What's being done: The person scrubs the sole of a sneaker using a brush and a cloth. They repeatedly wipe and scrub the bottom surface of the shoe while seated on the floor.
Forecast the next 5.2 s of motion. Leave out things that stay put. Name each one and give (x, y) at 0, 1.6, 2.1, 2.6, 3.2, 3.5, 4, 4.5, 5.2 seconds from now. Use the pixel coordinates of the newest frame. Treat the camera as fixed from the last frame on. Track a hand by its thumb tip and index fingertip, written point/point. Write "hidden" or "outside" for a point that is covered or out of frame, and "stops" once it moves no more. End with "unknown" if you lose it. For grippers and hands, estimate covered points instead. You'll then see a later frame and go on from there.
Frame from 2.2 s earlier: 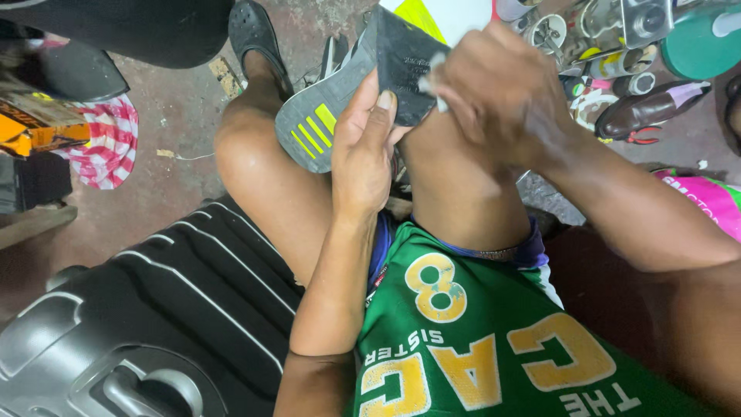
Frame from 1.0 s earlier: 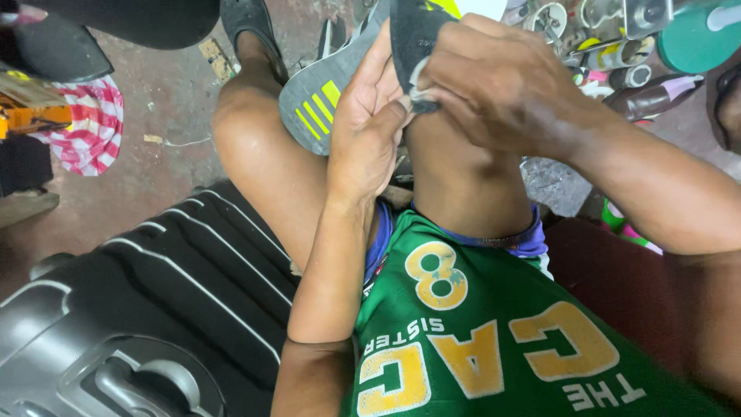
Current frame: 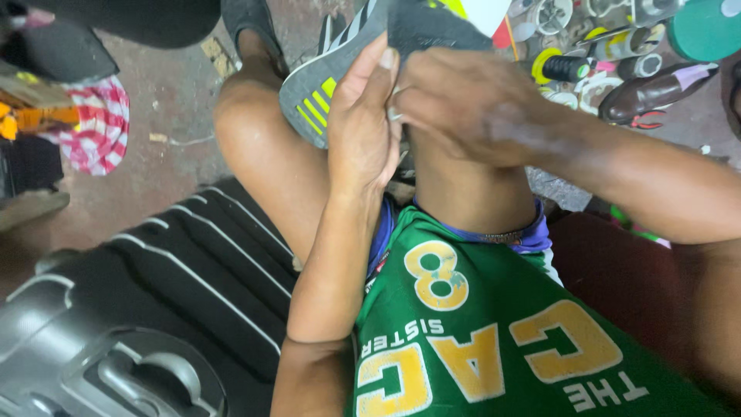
gray sneaker with neon stripes and a peeling sole: (382, 32) (364, 40) (388, 44) (392, 49) (385, 48) (380, 38) (403, 36) (389, 38) (423, 10)
small grayish-white cloth: (395, 114) (403, 58) (454, 69) (474, 25) (416, 77) (405, 105) (507, 53) hidden hidden
left hand: (390, 58)/(406, 27) (409, 106)/(390, 23) (404, 99)/(385, 22) (391, 106)/(374, 20) (384, 86)/(381, 29) (377, 59)/(386, 29) (383, 56)/(390, 29) (369, 65)/(373, 66) (403, 49)/outside
right hand: (418, 123)/(417, 111) (420, 40)/(412, 34) (465, 62)/(476, 53) (500, 16)/(505, 19) (423, 87)/(421, 67) (416, 111)/(426, 95) (523, 59)/(525, 58) (480, 70)/(502, 46) (495, 77)/(505, 62)

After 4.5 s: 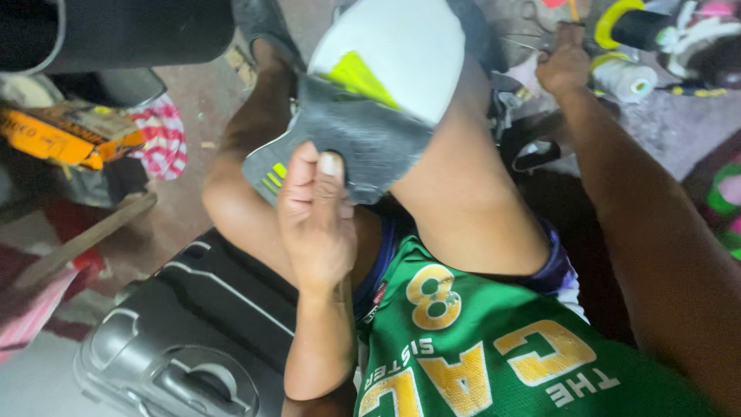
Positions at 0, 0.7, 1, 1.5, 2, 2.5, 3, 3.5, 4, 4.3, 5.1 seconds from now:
gray sneaker with neon stripes and a peeling sole: (353, 122) (380, 102) (379, 135) (376, 170) (369, 195) (369, 184) (358, 199) (362, 197) (369, 191) (375, 177) (370, 177)
black-handled metal scissors: (535, 35) (553, 39) (640, 10) outside (466, 174) (454, 200) (430, 205) (420, 215) (428, 215) (430, 208) (436, 205)
left hand: (332, 160)/(339, 156) (360, 151)/(305, 88) (410, 191)/(380, 109) (398, 175)/(324, 94) (388, 193)/(305, 123) (384, 183)/(296, 127) (376, 186)/(281, 138) (374, 185)/(296, 141) (373, 176)/(315, 139) (373, 161)/(311, 126) (365, 162)/(297, 127)
right hand: (532, 43)/(565, 4) (552, 51)/(567, 31) (626, 35)/(638, 25) (738, 82)/(724, 97) (472, 189)/(502, 184) (455, 207)/(482, 197) (449, 214)/(467, 202) (424, 221)/(446, 205) (433, 222)/(455, 208) (431, 216)/(459, 206) (439, 212)/(454, 210)

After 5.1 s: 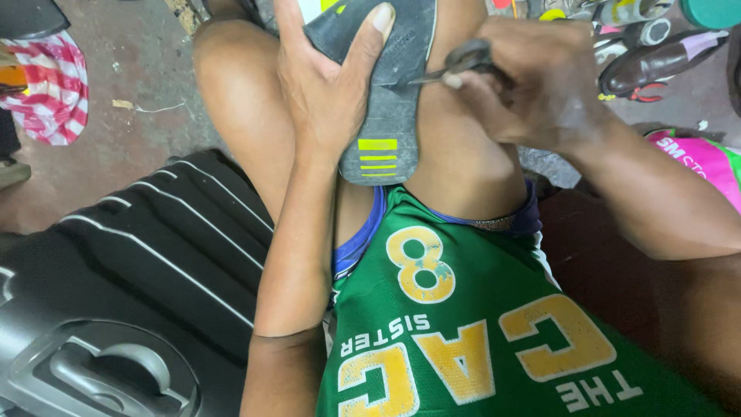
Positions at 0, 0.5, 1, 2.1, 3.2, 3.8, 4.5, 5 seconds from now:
gray sneaker with neon stripes and a peeling sole: (380, 46) (383, 44) (376, 55) (373, 59) (377, 51) (377, 50) (365, 63) (363, 59)
black-handled metal scissors: (452, 70) (440, 77) (433, 75) (406, 76) (459, 31) (467, 24) (497, 11) (413, 14)
left hand: (383, 16)/outside (382, 17)/outside (383, 21)/outside (389, 24)/(343, 12) (359, 17)/outside (357, 8)/outside (392, 85)/(324, 53) (400, 95)/(315, 46)
right hand: (454, 77)/(468, 75) (443, 92)/(473, 77) (440, 87)/(471, 75) (430, 86)/(455, 72) (464, 50)/(493, 37) (457, 50)/(497, 48) (483, 49)/(501, 26) (417, 52)/(438, 30)

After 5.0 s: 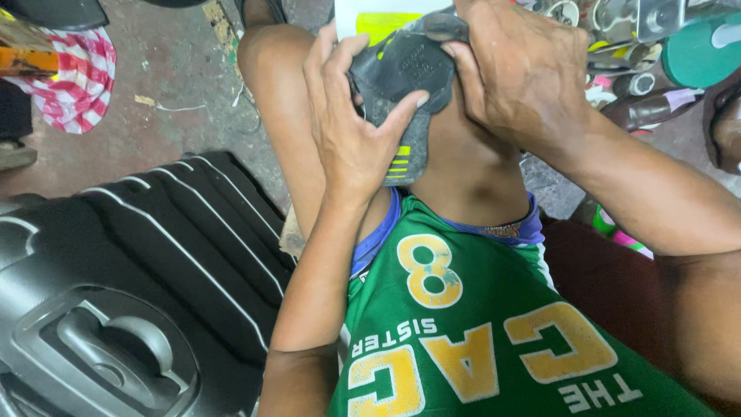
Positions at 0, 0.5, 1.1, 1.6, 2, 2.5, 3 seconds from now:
gray sneaker with neon stripes and a peeling sole: (396, 64) (396, 70) (386, 71) (373, 81) (375, 83) (374, 84) (376, 76)
black-handled metal scissors: (446, 28) (454, 64) (429, 50) (387, 88) (386, 78) (397, 82) (441, 45)
left hand: (424, 99)/(357, 46) (413, 105)/(354, 35) (410, 104)/(320, 47) (405, 99)/(332, 42) (411, 100)/(333, 39) (407, 105)/(330, 43) (426, 192)/(391, 127)
right hand: (445, 61)/(466, 43) (467, 71)/(488, 66) (439, 69)/(454, 57) (402, 82)/(411, 71) (404, 76)/(417, 63) (422, 94)/(425, 71) (443, 67)/(442, 30)

